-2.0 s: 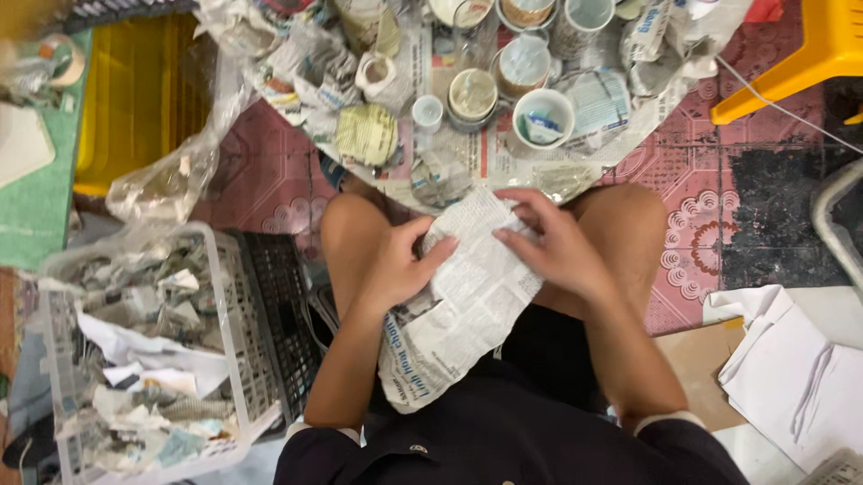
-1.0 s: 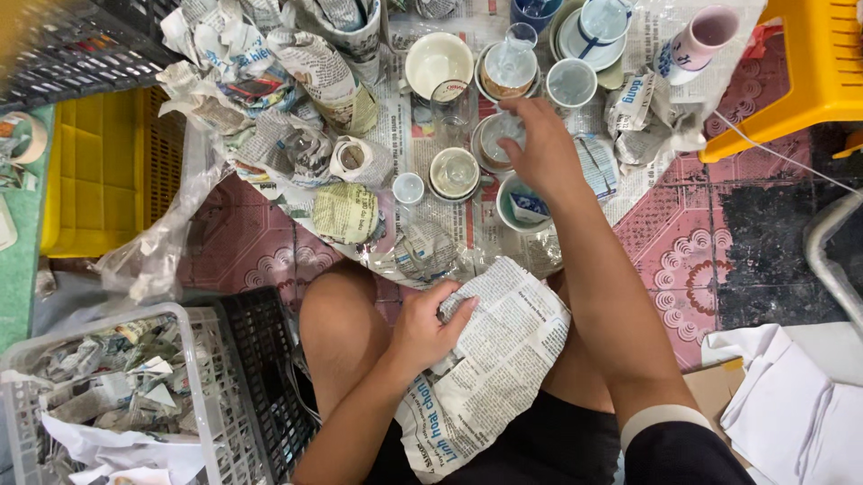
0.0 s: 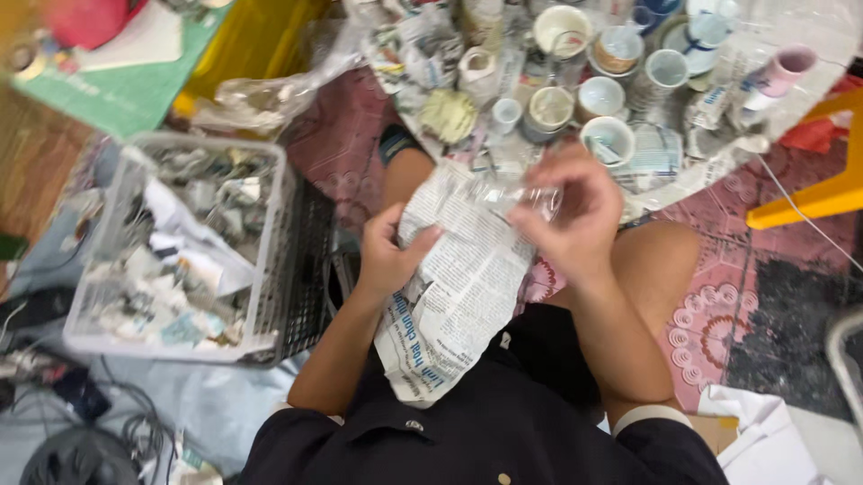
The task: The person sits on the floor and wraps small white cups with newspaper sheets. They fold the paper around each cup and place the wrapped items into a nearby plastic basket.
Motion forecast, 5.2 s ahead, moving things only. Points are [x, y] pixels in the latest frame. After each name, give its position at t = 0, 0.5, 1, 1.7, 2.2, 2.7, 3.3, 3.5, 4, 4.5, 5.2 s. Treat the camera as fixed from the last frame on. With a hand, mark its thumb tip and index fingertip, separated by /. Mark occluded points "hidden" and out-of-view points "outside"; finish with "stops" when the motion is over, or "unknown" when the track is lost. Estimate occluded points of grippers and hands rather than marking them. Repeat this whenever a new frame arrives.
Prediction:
newspaper sheet with blue headline: [456, 276] [422, 304] [416, 305] [416, 299] [415, 306] [405, 306] [400, 310] [399, 313] [403, 308] [409, 303] [410, 297]
small clear glass: [523, 199] [440, 231] [420, 230] [415, 222] [417, 234] hidden hidden hidden hidden hidden hidden
left hand: [435, 234]/[432, 221] [397, 296]/[388, 285] [384, 235]/[371, 207] [412, 245]/[401, 215] [399, 257]/[393, 231] [387, 253]/[384, 246] [378, 253]/[385, 227] [381, 257]/[391, 234] [376, 259]/[390, 246] [385, 267]/[392, 256] [394, 270]/[398, 251]
right hand: [511, 212]/[543, 185] [426, 250]/[439, 228] [415, 243]/[426, 227] [422, 236]/[438, 203] [428, 254]/[429, 229] [424, 266]/[425, 245] [415, 263]/[418, 248] [418, 268]/[421, 251] [421, 268]/[426, 249] [422, 279]/[428, 262] [423, 271]/[421, 252]

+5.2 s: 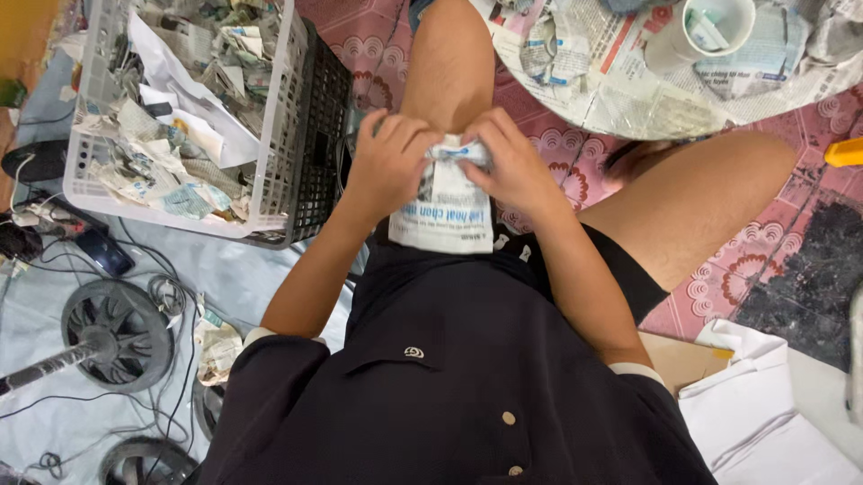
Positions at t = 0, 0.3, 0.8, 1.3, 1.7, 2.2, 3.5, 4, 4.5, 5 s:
newspaper sheet with blue headline: [445, 195] [434, 192] [436, 195] [440, 195] [437, 202] [438, 224] [410, 204] [434, 196] [451, 218] [500, 157]
left hand: [430, 162]/[439, 138] [414, 158]/[423, 139] [417, 182]/[425, 154] [414, 189]/[419, 170] [420, 190]/[428, 168] [417, 221]/[421, 212] [397, 219]/[398, 193] [422, 210]/[429, 176] [428, 231]/[452, 199] [481, 176]/[495, 142]
right hand: [464, 167]/[467, 142] [447, 168]/[454, 150] [451, 184]/[445, 156] [445, 196]/[445, 167] [442, 206]/[438, 176] [450, 216]/[442, 203] [434, 209]/[432, 200] [465, 211]/[453, 203] [469, 221]/[461, 195] [524, 169]/[511, 136]

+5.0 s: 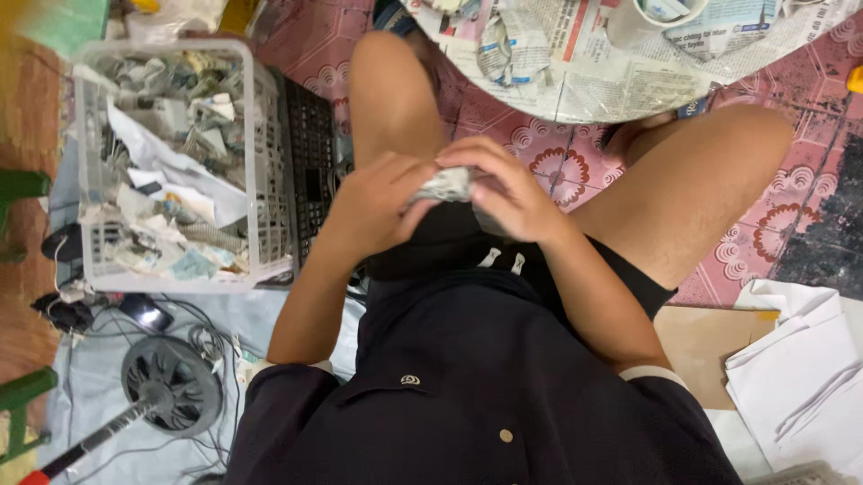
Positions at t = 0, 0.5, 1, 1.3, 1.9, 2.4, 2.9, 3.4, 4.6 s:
newspaper sheet with blue headline: [445, 185] [542, 128] outside outside outside stops
newspaper sheet with light blue panel: hidden hidden hidden hidden hidden hidden [260, 145] [179, 123] [548, 148]
left hand: [432, 206]/[436, 173] [529, 113]/[528, 101] outside outside [456, 29]/outside [229, 143]/[226, 142] [264, 147]/[258, 153] [173, 138]/[172, 145] [508, 143]/[514, 125]
right hand: [472, 191]/[449, 164] [586, 132]/[564, 124] [544, 116]/[564, 80] [516, 132]/[524, 100] [469, 154]/[469, 126] [344, 247]/[321, 227] [317, 254]/[293, 236] [328, 246]/[305, 227] [586, 130]/[577, 128]

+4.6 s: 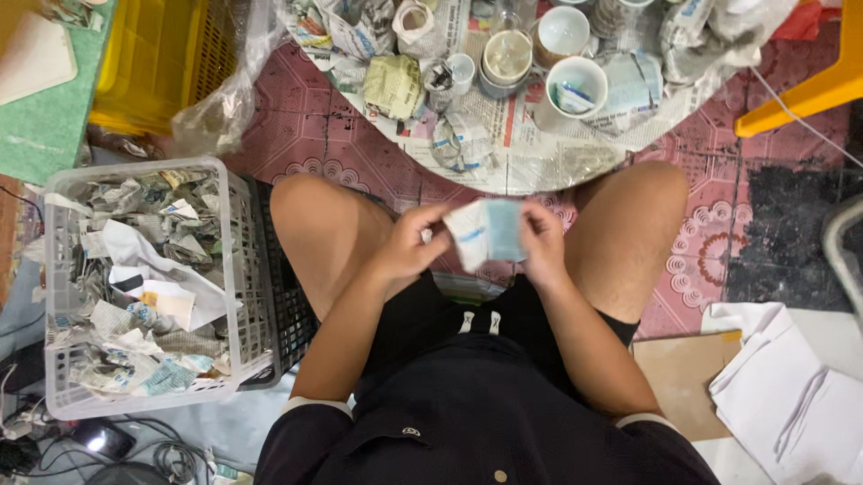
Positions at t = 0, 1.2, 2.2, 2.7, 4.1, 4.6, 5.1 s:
newspaper sheet with light blue panel: [485, 232] [466, 210] [506, 170] [481, 228] [468, 241] [441, 215] [396, 230]
left hand: [452, 232]/[454, 218] [445, 192]/[433, 205] [439, 192]/[421, 192] [490, 275]/[480, 224] [466, 217]/[464, 215] [400, 187]/[411, 174] [344, 204]/[306, 174]
right hand: [514, 214]/[507, 213] [458, 249]/[489, 223] [559, 183]/[591, 166] [475, 236]/[484, 216] [456, 261]/[478, 202] [490, 208]/[487, 209] [481, 198]/[473, 195]

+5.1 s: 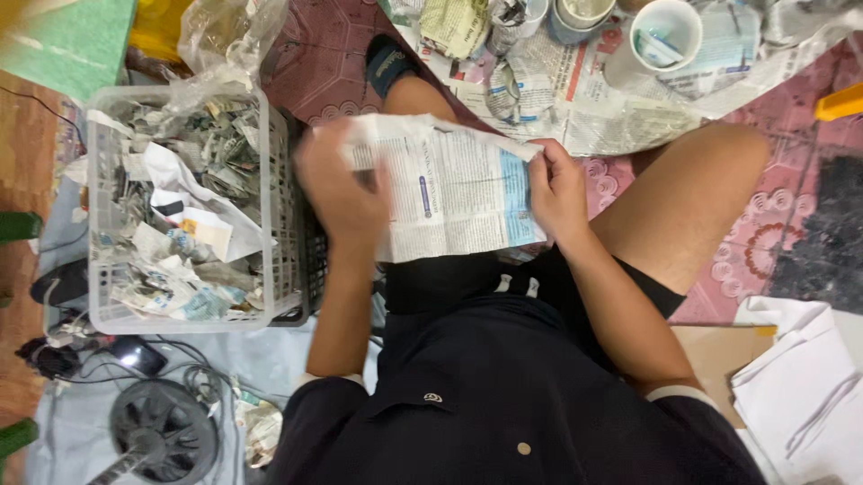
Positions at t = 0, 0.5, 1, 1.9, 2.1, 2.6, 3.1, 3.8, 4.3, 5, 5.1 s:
newspaper sheet with light blue panel: [438, 186] [535, 179] [594, 142] [576, 156] [564, 161] [491, 182] [436, 198] [421, 194] [452, 184] [433, 195] [433, 195]
brown cup with white interior: outside outside outside outside outside [720, 14] [455, 195] [437, 184] [422, 192] hidden hidden
left hand: [386, 153]/[347, 116] [546, 108]/[542, 95] [615, 80]/[607, 73] [601, 89]/[596, 85] [589, 97]/[588, 92] [528, 122]/[520, 112] [450, 145]/[443, 118] [349, 206]/[339, 204] [440, 242]/[434, 219] [444, 223]/[441, 211] [444, 238]/[446, 219]
right hand: [533, 156]/[524, 152] [686, 68]/[642, 67] outside outside outside outside [463, 184]/[484, 190] [449, 191]/[466, 197] [454, 195]/[450, 180] [454, 213]/[433, 199] [446, 218]/[428, 200]

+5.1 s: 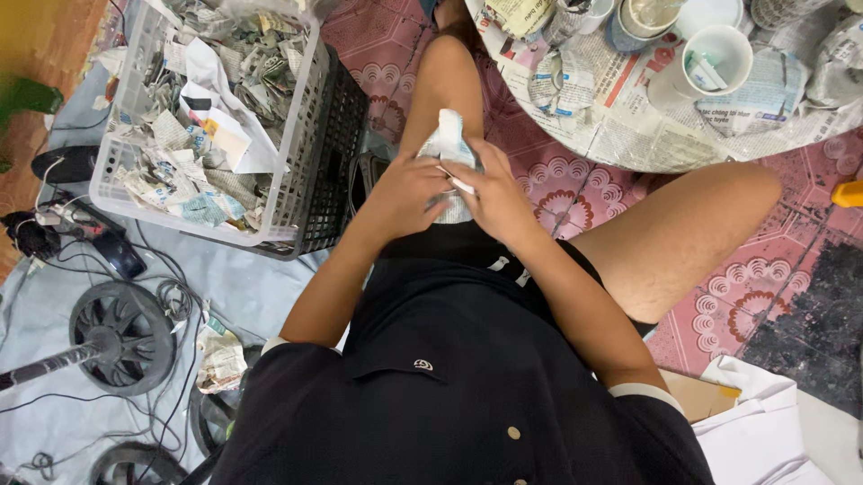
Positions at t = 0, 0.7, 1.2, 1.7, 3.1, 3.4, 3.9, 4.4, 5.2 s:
newspaper sheet with light blue panel: [448, 162] [445, 167] [443, 170] [439, 162] [445, 140] [449, 137] [445, 130] [512, 120] [649, 123]
left hand: [446, 209]/[454, 190] [433, 134]/[446, 119] [430, 140]/[444, 124] [432, 133]/[443, 120] [420, 152]/[423, 137] [433, 182]/[448, 148] [439, 169]/[437, 155] [515, 164]/[505, 94] [625, 154]/[667, 86]
right hand: [454, 187]/[442, 164] [469, 169]/[477, 138] [469, 172]/[480, 158] [457, 180]/[462, 176] [461, 171]/[456, 158] [462, 172]/[458, 158] [457, 167]/[444, 149] [524, 138]/[518, 129] [671, 157]/[688, 137]

